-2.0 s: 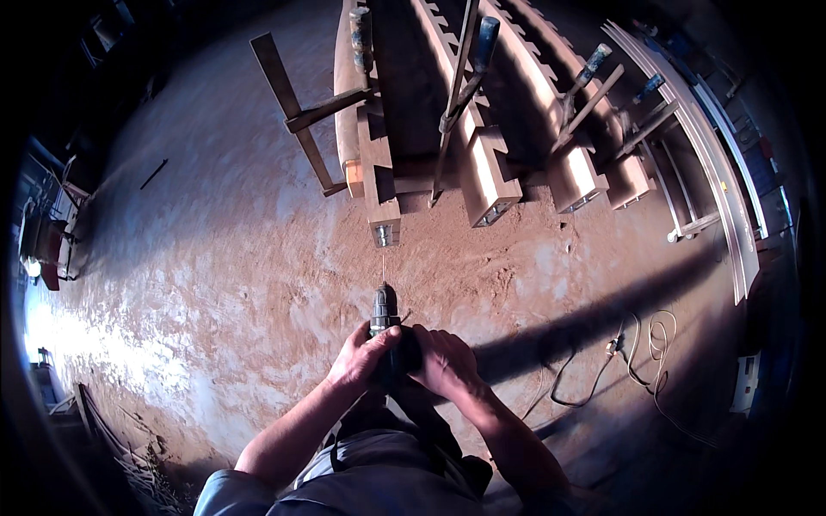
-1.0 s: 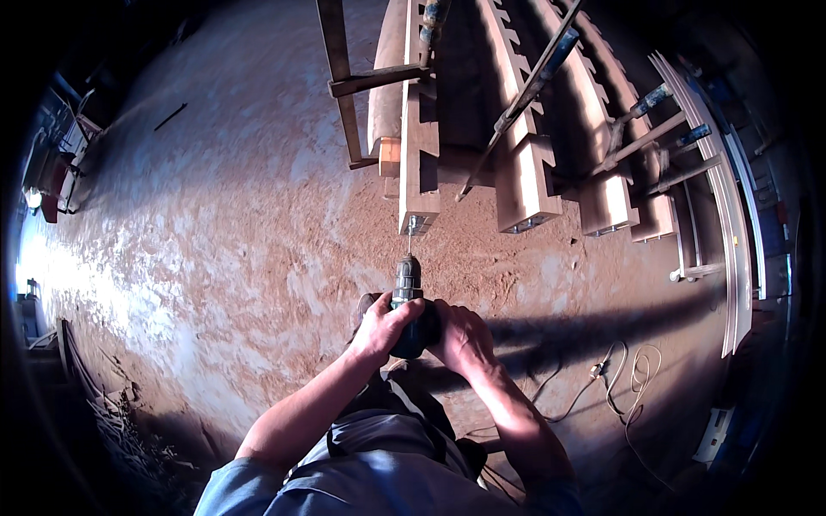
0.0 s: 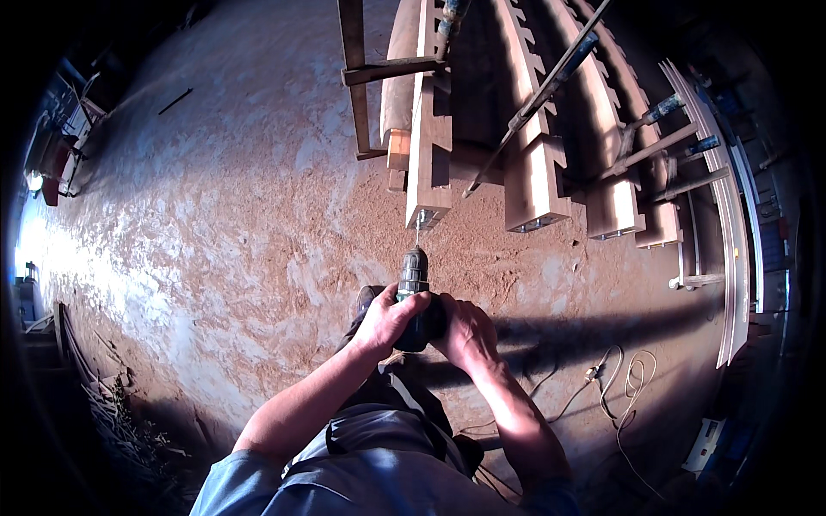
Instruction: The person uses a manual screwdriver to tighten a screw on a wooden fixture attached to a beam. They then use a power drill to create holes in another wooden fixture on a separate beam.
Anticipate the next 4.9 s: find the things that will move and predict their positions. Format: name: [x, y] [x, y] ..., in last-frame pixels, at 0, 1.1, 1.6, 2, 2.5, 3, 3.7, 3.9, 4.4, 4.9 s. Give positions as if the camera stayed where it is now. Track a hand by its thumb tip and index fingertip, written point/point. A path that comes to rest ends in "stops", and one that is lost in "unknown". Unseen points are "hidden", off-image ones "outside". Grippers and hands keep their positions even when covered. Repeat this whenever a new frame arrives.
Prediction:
left hand: [425, 295]/[421, 293] [427, 290]/[416, 290] [429, 290]/[420, 291] [427, 286]/[421, 285] [427, 281]/[419, 280] [428, 276]/[422, 276] [423, 308]/[419, 303] [422, 301]/[419, 299] [424, 293]/[420, 292] [424, 292]/[420, 292]

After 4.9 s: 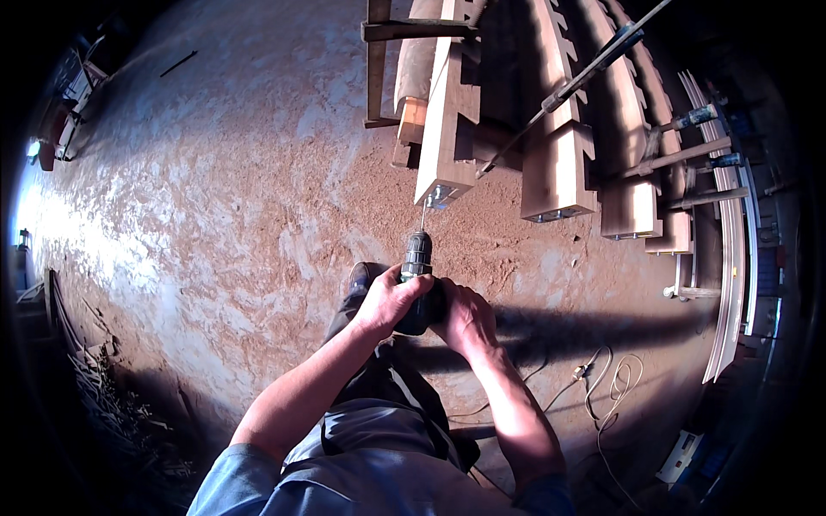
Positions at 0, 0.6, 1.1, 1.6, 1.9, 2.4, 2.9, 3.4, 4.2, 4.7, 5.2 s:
left hand: [430, 277]/[423, 276] [432, 277]/[423, 275] [433, 272]/[426, 273] [436, 267]/[429, 261] [436, 264]/[428, 255] [435, 288]/[425, 279] [432, 281]/[427, 274] [433, 274]/[427, 270] [432, 274]/[424, 266] [434, 270]/[425, 263] [436, 263]/[426, 257]
right hand: [432, 318]/[441, 285] [433, 316]/[442, 293] [438, 302]/[445, 293] [437, 298]/[446, 287] [437, 297]/[445, 283] [434, 320]/[443, 299] [437, 314]/[447, 292] [437, 311]/[448, 288] [437, 310]/[447, 287] stops

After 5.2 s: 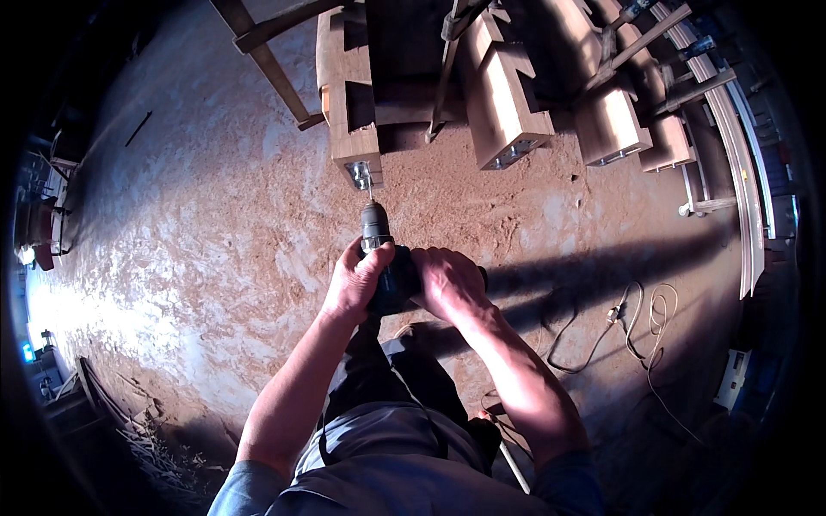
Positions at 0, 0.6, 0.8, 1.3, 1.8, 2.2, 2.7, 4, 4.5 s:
cordless power drill: [386, 262] [386, 258] [384, 257] [389, 284] [386, 275] [386, 273] [386, 274] [385, 264] [385, 259]
left hand: [391, 246]/[388, 242] [389, 241]/[388, 237] [389, 241]/[387, 238] [395, 276]/[387, 259] [391, 264]/[386, 249] [391, 263]/[386, 247] [391, 262]/[386, 251] [389, 252]/[382, 237] [389, 244]/[385, 233]
right hand: [416, 288]/[421, 264] [415, 290]/[420, 258] [414, 289]/[420, 257] [418, 312]/[421, 278] stops

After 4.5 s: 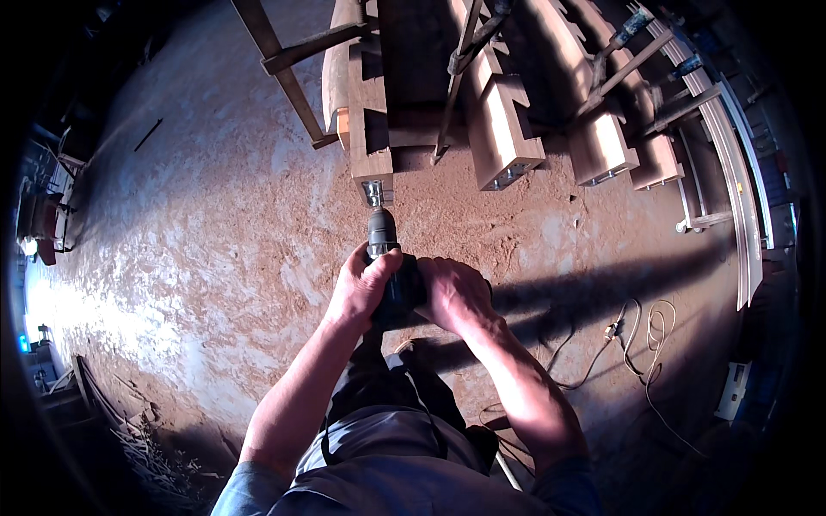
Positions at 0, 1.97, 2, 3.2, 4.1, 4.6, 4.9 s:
cordless power drill: [392, 270] [393, 283] [393, 283] [393, 281] [394, 270] [393, 283] [430, 320]
left hand: [398, 255]/[393, 246] [399, 271]/[388, 251] [399, 272]/[388, 251] [397, 264]/[396, 256] [397, 244]/[395, 244] [395, 275]/[393, 264] [449, 316]/[427, 285]
right hand: [417, 299]/[425, 273] [423, 315]/[425, 276] [423, 316]/[425, 277] [436, 302]/[441, 287] [421, 303]/[435, 266] [420, 323]/[434, 292] [461, 342]/[466, 308]

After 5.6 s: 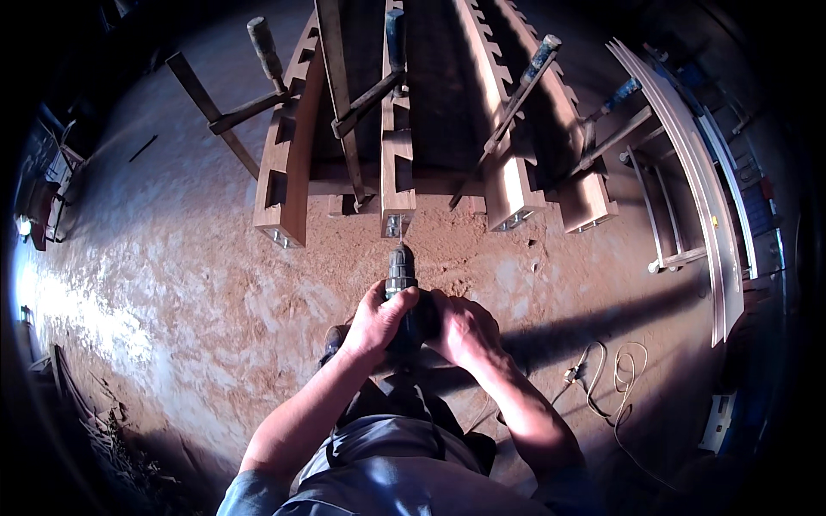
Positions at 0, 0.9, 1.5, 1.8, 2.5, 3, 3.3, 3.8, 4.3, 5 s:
left hand: [414, 291]/[408, 287] [414, 290]/[408, 286] [416, 290]/[410, 287] [415, 291]/[409, 286] [416, 290]/[410, 285] [415, 290]/[408, 283] [415, 287]/[408, 281] [413, 281]/[406, 275] [414, 272]/[408, 269] [412, 300]/[401, 290]

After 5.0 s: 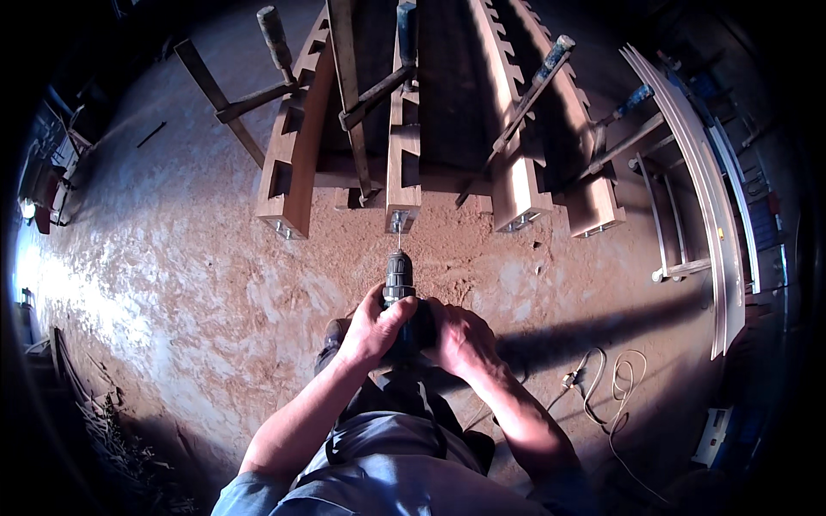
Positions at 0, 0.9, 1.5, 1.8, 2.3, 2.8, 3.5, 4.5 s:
cordless power drill: [404, 311] [402, 298] [402, 296] [401, 292] [402, 281] [403, 317] [408, 301] [406, 298]
left hand: [413, 297]/[403, 287] [409, 285]/[402, 279] [410, 281]/[402, 274] [410, 274]/[401, 271] [410, 265]/[401, 262] [413, 305]/[403, 292] [414, 288]/[407, 284] [411, 283]/[403, 277]
right hand: [420, 336]/[433, 307] [422, 331]/[431, 298] [423, 332]/[432, 300] [423, 330]/[432, 297] [423, 314]/[431, 289] [423, 346]/[432, 311] [422, 329]/[433, 301] [426, 331]/[434, 305]

